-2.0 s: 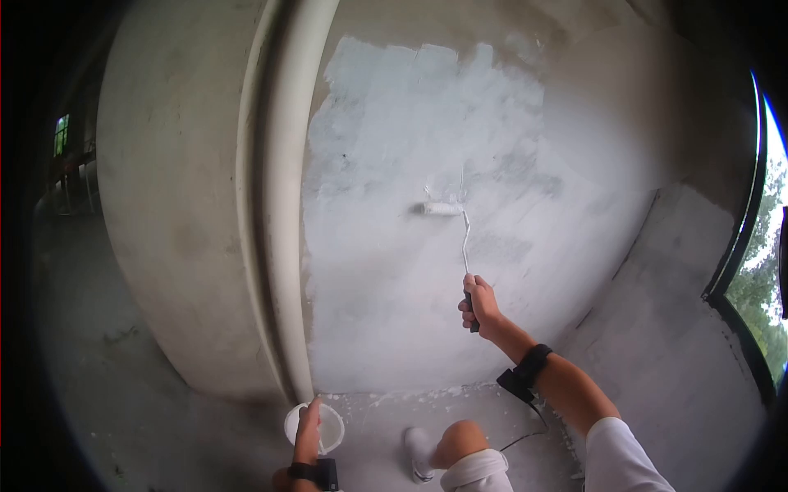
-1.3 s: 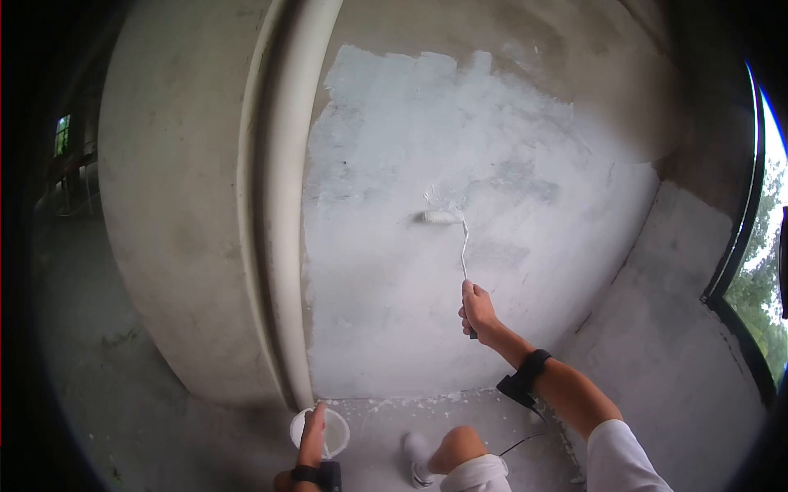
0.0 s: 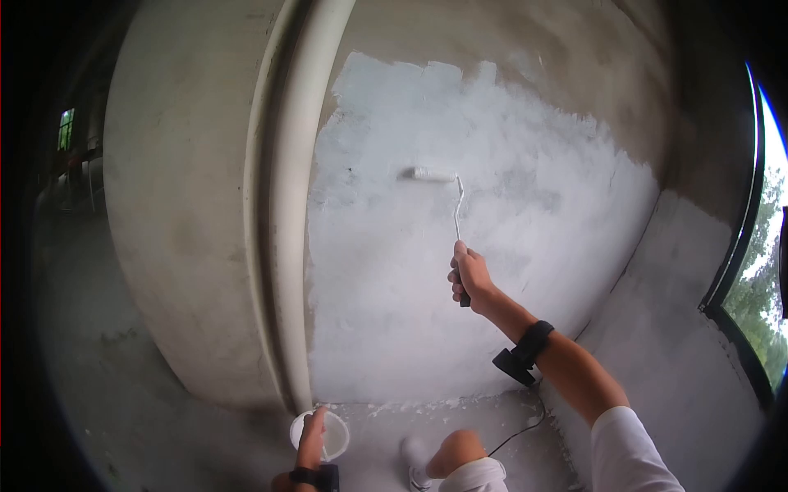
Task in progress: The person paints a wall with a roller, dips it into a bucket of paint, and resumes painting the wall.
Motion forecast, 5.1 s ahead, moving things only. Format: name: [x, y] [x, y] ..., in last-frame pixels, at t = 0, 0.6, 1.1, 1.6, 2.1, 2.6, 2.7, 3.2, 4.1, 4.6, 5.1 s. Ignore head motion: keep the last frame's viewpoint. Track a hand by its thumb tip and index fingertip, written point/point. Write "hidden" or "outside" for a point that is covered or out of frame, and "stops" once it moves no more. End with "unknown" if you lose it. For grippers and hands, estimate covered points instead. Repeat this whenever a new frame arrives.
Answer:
small paint roller with black handle: [457, 221] [510, 346] [552, 430] [557, 443] [561, 441] [581, 343] [591, 312] [553, 252] [533, 287] [533, 262] [482, 350]
small white paint bucket: [320, 435] [330, 439] [386, 448] [406, 438] [401, 443] [394, 474] [392, 478] [382, 461] [397, 468] [385, 460] [383, 451]
left hand: [321, 410]/[324, 422] [336, 427]/[340, 431] [373, 438]/[373, 442] [402, 430]/[400, 433] [412, 437]/[409, 441] [412, 479]/[409, 460] [411, 473]/[407, 454] [409, 464]/[401, 446] [417, 470]/[407, 459] [407, 453]/[401, 455] [404, 434]/[401, 443]
right hand: [458, 244]/[456, 263] [512, 363]/[512, 380] [554, 444]/[550, 457] [562, 455]/[555, 469] [565, 454]/[558, 467] [590, 366]/[582, 380] [589, 314]/[582, 330] [554, 278]/[550, 291] [537, 308]/[536, 321] [536, 287]/[534, 302] [490, 364]/[491, 377]

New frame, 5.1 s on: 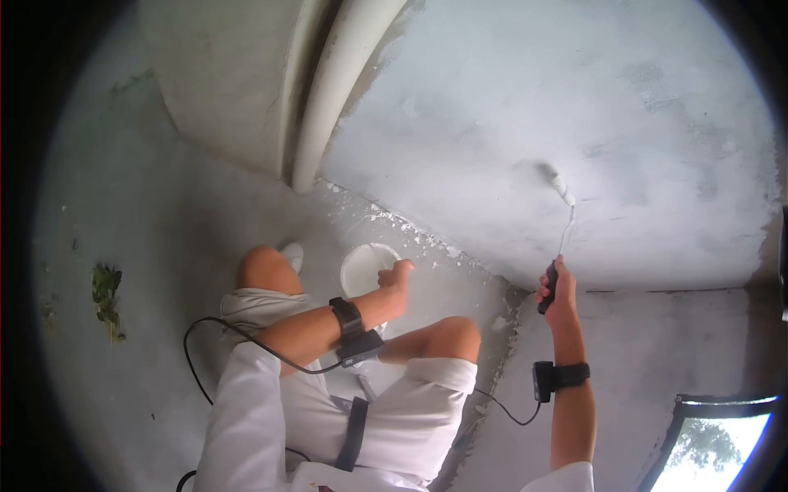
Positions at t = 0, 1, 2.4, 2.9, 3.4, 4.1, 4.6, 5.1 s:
small paint roller with black handle: [564, 234] [487, 233] [485, 234] [487, 234] [490, 235] [495, 234] [495, 235] [486, 235]
small white paint bucket: [372, 273] [413, 268] [417, 273] [410, 276] stops
right hand: [561, 256]/[551, 270] [484, 252]/[474, 257] [480, 249]/[469, 255] [482, 248]/[471, 253] [485, 250]/[474, 254] [490, 251]/[479, 254] [490, 252]/[478, 257] [481, 250]/[471, 256]

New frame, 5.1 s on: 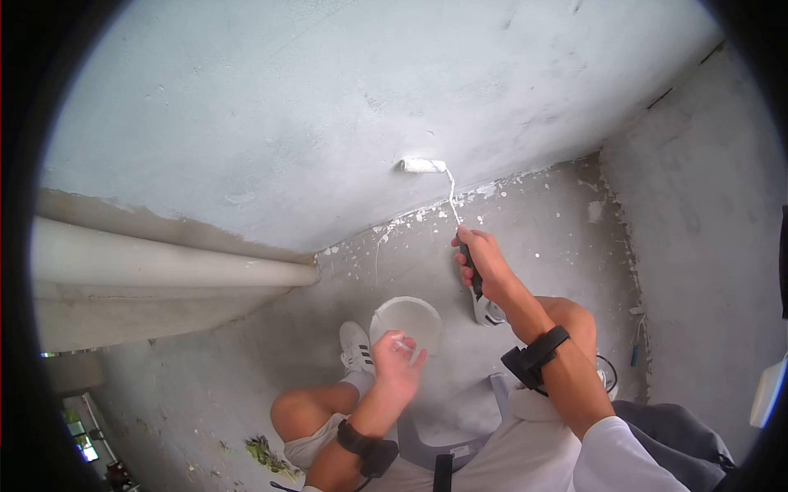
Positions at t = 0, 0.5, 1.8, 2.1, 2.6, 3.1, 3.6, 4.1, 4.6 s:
small paint roller with black handle: [452, 204] [459, 200] [447, 187] [429, 220] [433, 203] [452, 152] [421, 166] [425, 210] [425, 185]
small white paint bucket: [406, 330] [401, 331] [402, 331] [401, 331] [395, 333] [387, 341] stops
left hand: [400, 332]/[401, 337] [399, 334]/[401, 338] [401, 333]/[401, 337] [398, 333]/[400, 338] [395, 336]/[396, 340] [392, 339]/[390, 342] stops
right hand: [461, 230]/[457, 247] [469, 228]/[465, 243] [452, 225]/[453, 240] [444, 242]/[446, 256] [443, 232]/[444, 244] [458, 202]/[450, 217] [429, 211]/[430, 228] [434, 233]/[437, 252] [437, 223]/[436, 239]

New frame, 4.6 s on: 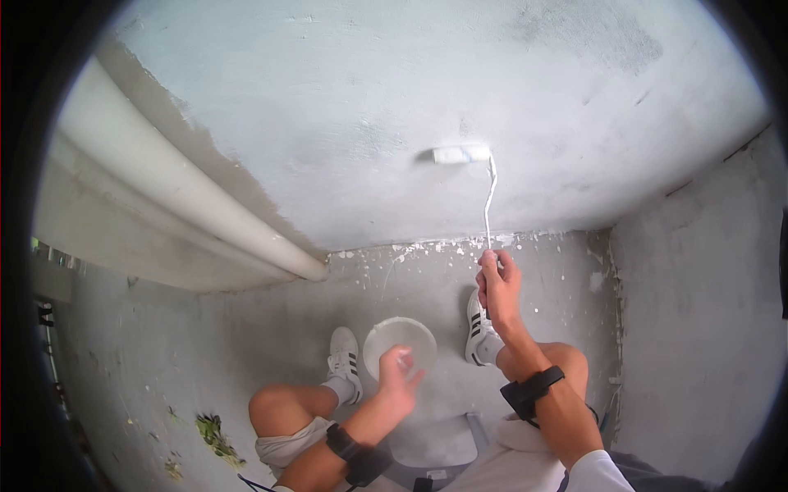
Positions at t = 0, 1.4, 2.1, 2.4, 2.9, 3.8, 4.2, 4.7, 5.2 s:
small paint roller with black handle: [486, 214] [483, 222] [471, 240] [473, 231] [487, 203] [479, 218] [491, 200] [466, 235] [457, 210]
small white paint bucket: [400, 351] [396, 351] [396, 346] [396, 342] [414, 336] [436, 329] [422, 318] [404, 335] [404, 321]
left hand: [407, 349]/[402, 352] [404, 349]/[399, 353] [404, 346]/[400, 348] [413, 341]/[409, 344] [419, 334]/[415, 338] [430, 327]/[425, 332] [426, 321]/[420, 325] [415, 319]/[411, 326] [414, 319]/[410, 322]
right hand: [489, 250]/[481, 265] [484, 254]/[480, 270] [474, 261]/[471, 279] [478, 256]/[474, 274] [487, 240]/[479, 255] [483, 252]/[477, 265] [488, 241]/[482, 262] [468, 264]/[466, 285] [466, 253]/[458, 266]

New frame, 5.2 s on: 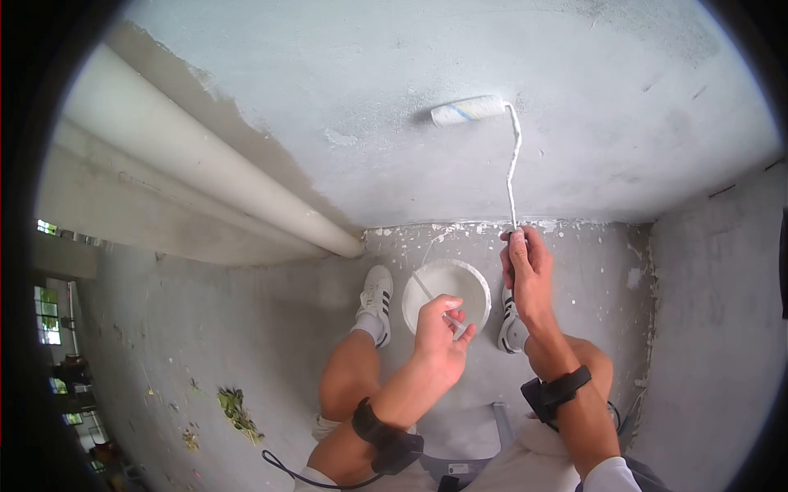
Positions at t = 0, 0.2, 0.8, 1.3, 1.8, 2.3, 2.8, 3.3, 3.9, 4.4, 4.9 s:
small paint roller with black handle: [510, 184] [498, 191] [491, 197] [482, 210] [481, 212] [479, 208] [476, 195] [471, 188] [466, 204] [463, 218] [453, 225]
small white paint bucket: [446, 301] [438, 305] [425, 311] [428, 306] [430, 313] [430, 306] [425, 313] [426, 307] [422, 320] stops
left hand: [458, 300]/[452, 303] [452, 299]/[448, 304] [438, 304]/[433, 309] [439, 303]/[433, 307] [442, 306]/[438, 310] [443, 304]/[438, 308] [440, 306]/[435, 310] [440, 305]/[434, 309] [438, 309]/[432, 312] [439, 301]/[435, 303] [441, 304]/[436, 310]
right hand: [517, 232]/[507, 245] [499, 237]/[490, 250] [490, 241]/[486, 257] [483, 247]/[474, 266] [483, 248]/[470, 268] [479, 244]/[468, 265] [475, 238]/[466, 259] [469, 234]/[466, 254] [464, 229]/[462, 252] [463, 241]/[456, 263] [456, 241]/[449, 267]

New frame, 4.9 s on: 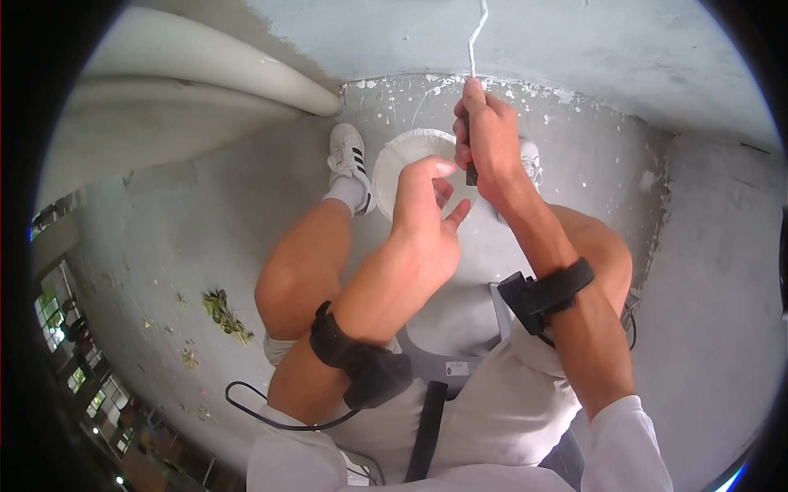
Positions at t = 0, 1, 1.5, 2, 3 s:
small paint roller with black handle: [472, 52] [485, 37] [485, 30] [488, 29] [540, 92]
small white paint bucket: [425, 180] [431, 182] [467, 177] [472, 178] [456, 194]
left hand: [450, 162]/[442, 170] [453, 166]/[444, 170] [454, 167]/[454, 171] [461, 169]/[459, 176] [460, 199]/[456, 200]
right hand: [476, 75]/[461, 110] [480, 64]/[473, 106] [485, 71]/[474, 103] [490, 68]/[477, 103] [555, 138]/[555, 149]

